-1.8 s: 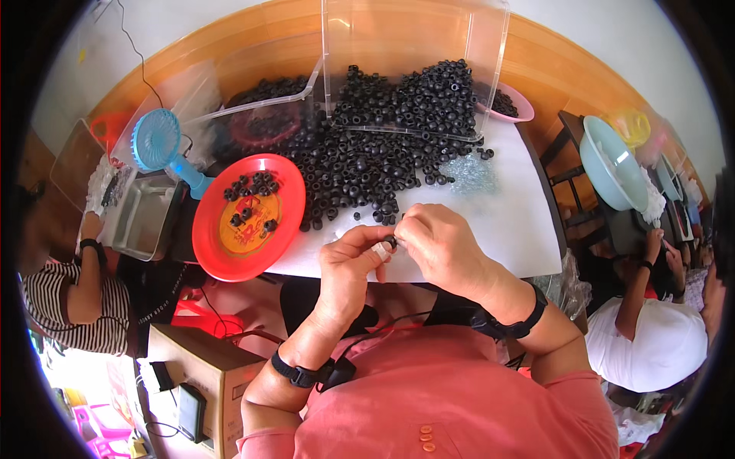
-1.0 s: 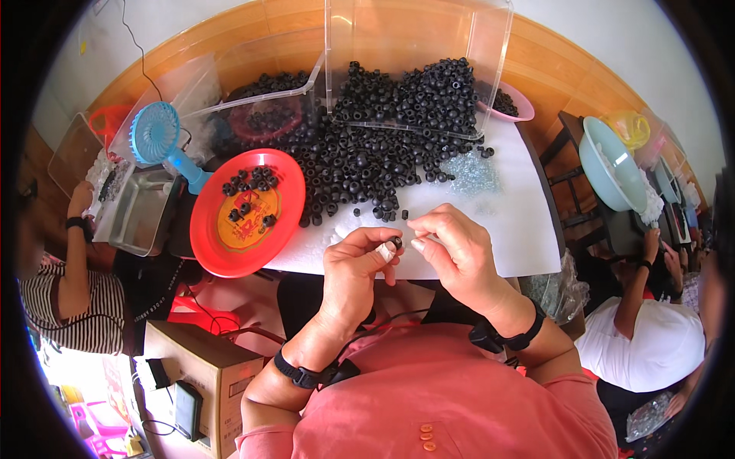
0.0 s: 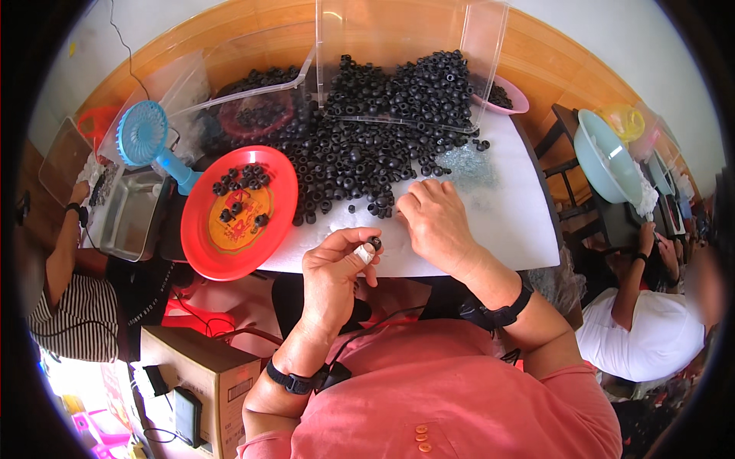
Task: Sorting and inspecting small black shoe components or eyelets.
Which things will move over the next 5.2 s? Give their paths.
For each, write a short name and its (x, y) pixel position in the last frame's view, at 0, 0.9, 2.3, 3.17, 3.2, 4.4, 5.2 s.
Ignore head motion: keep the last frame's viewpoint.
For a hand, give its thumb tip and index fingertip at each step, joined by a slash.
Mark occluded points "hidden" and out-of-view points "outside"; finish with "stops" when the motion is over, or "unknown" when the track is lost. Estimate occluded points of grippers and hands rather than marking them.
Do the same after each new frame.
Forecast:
round black plastic cap: (374, 243) (394, 240) (395, 243) (399, 245) (398, 244) (402, 251) (403, 252)
left hand: (369, 245)/(374, 234) (390, 241)/(395, 229) (394, 241)/(394, 235) (396, 246)/(397, 237) (396, 245)/(397, 237) (394, 250)/(400, 252) (398, 248)/(404, 254)
right hand: (407, 214)/(407, 211) (428, 226)/(429, 221) (401, 234)/(411, 234) (412, 245)/(417, 241) (412, 244)/(416, 239) (401, 257)/(417, 248) (396, 261)/(412, 252)

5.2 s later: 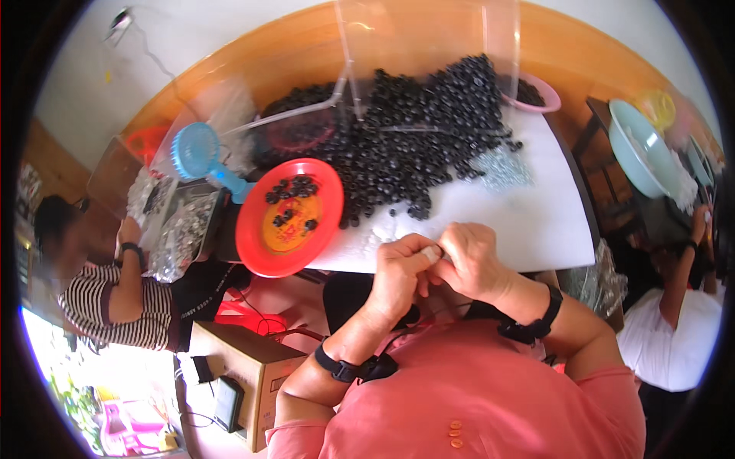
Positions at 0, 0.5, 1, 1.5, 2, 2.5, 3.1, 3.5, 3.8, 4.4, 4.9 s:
left hand: (434, 248)/(441, 254) (445, 257)/(449, 264) (431, 271)/(442, 253) (430, 266)/(439, 252) (437, 257)/(442, 247) (441, 257)/(440, 250) (382, 222)/(388, 211) (397, 217)/(403, 209) (395, 224)/(407, 211) (496, 383)/(490, 377) (515, 353)/(513, 403)
right hand: (433, 260)/(447, 251) (433, 269)/(457, 259) (446, 260)/(455, 250) (448, 256)/(450, 250) (452, 244)/(453, 242) (451, 245)/(453, 241) (479, 262)/(483, 262) (530, 214)/(533, 212) (510, 208)/(509, 202) (491, 240)/(487, 236) (496, 230)/(492, 224)

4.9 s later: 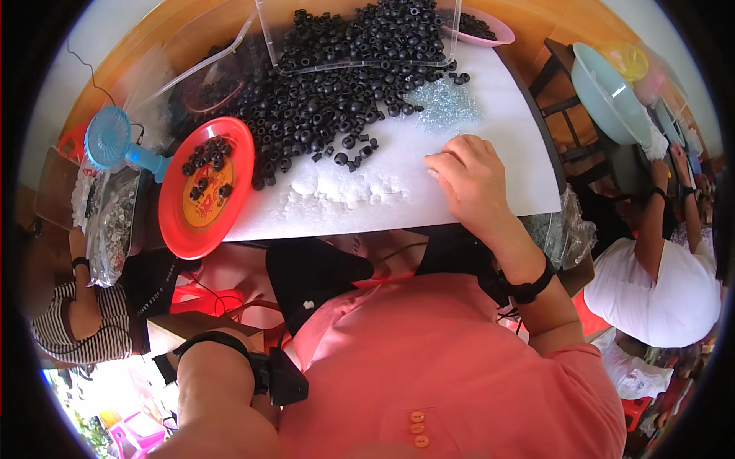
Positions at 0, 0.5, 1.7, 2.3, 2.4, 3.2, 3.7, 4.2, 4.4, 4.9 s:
round black plastic cap: hidden hidden hidden hidden hidden hidden (344, 170) (333, 173) (339, 182) (365, 188)
left hand: (445, 402)/outside (592, 42)/(634, 61) (244, 456)/outside (151, 428)/(145, 422) (153, 430)/(148, 425) (325, 176)/(342, 156) (335, 170)/(336, 167) (326, 181)/(334, 165) (336, 188)/(337, 165) (361, 193)/(364, 178)
right hand: (441, 171)/(434, 165) (432, 171)/(426, 163) (439, 172)/(433, 164) (440, 170)/(431, 161) (437, 170)/(429, 160) (442, 172)/(442, 169) (465, 150)/(457, 146) (424, 166)/(420, 169) (396, 176)/(394, 175) (377, 169)/(371, 169)

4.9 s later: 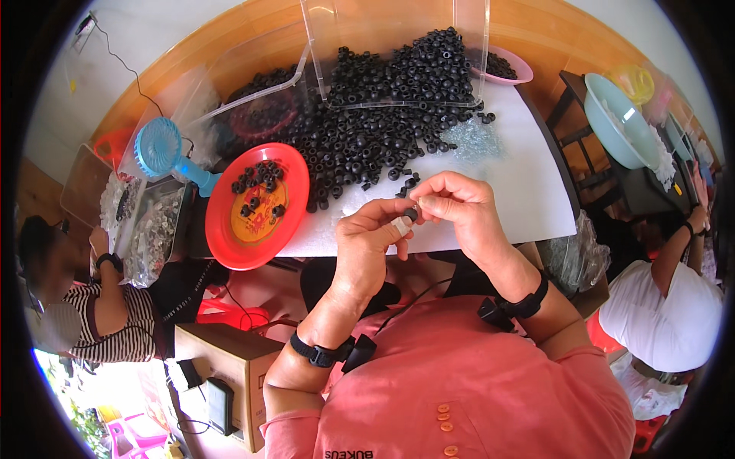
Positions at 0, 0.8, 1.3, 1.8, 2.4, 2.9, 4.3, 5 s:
round black plastic cap: (410, 215) (407, 214) (408, 222) (384, 214) (378, 214) (382, 216) (392, 215) (398, 215)
small black plastic insert: hidden hidden hidden hidden (436, 163) hidden (436, 179) hidden
left hand: (407, 218)/(409, 206) (398, 216)/(406, 204) (401, 223)/(409, 212) (379, 217)/(387, 204) (371, 217)/(379, 206) (376, 219)/(384, 207) (385, 218)/(392, 206) (393, 219)/(399, 205)
right hand: (423, 198)/(417, 198) (423, 213)/(418, 208) (418, 223)/(419, 220) (436, 178)/(437, 177) (439, 170)/(436, 164) (427, 174)/(420, 170) (444, 181)/(441, 179) (441, 195)/(440, 192)

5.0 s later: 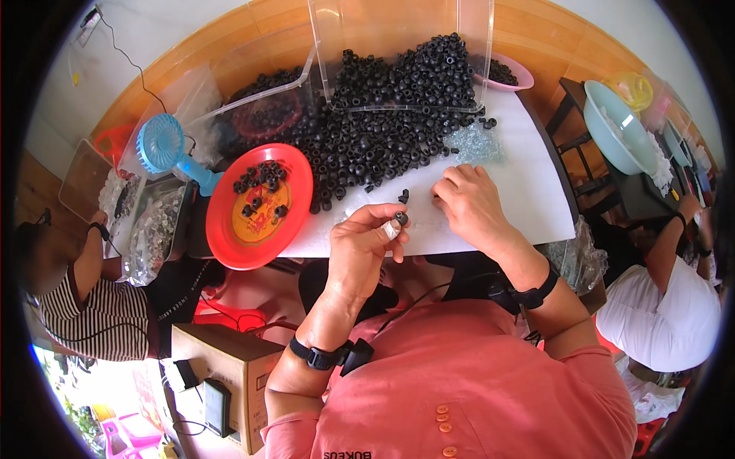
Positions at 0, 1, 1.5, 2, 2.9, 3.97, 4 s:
right hand: (442, 199)/(442, 196) (407, 210)/(409, 211) (410, 213)/(414, 213) (417, 219)/(420, 217) (411, 218)/(404, 210) (413, 222)/(415, 218) (414, 222)/(416, 218)

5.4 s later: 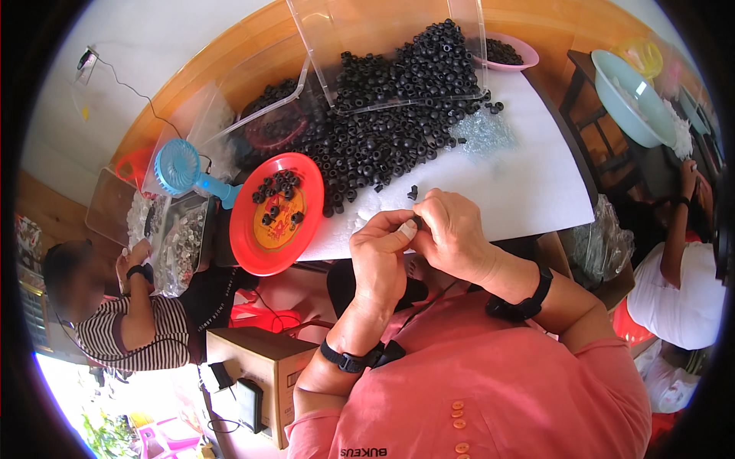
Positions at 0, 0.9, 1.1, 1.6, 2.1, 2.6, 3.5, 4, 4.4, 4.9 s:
round black plastic cap: (417, 221) (421, 235) (422, 239) hidden hidden hidden hidden hidden hidden hidden
left hand: (408, 219)/(411, 211) (417, 236)/(423, 233) (418, 237)/(426, 236) (415, 246)/(428, 226) (417, 244)/(430, 222) (423, 227)/(429, 214) (338, 207)/(333, 197) (422, 158)/(421, 154) (412, 214)/(414, 207) (405, 224)/(410, 213)
right hand: (417, 226)/(424, 217) (419, 244)/(431, 229) (422, 244)/(434, 232) (433, 227)/(435, 222) (440, 220)/(438, 219) (443, 213)/(444, 214) (459, 217)/(462, 216) (460, 223)/(462, 221) (467, 179)/(465, 173) (457, 151)/(451, 150)

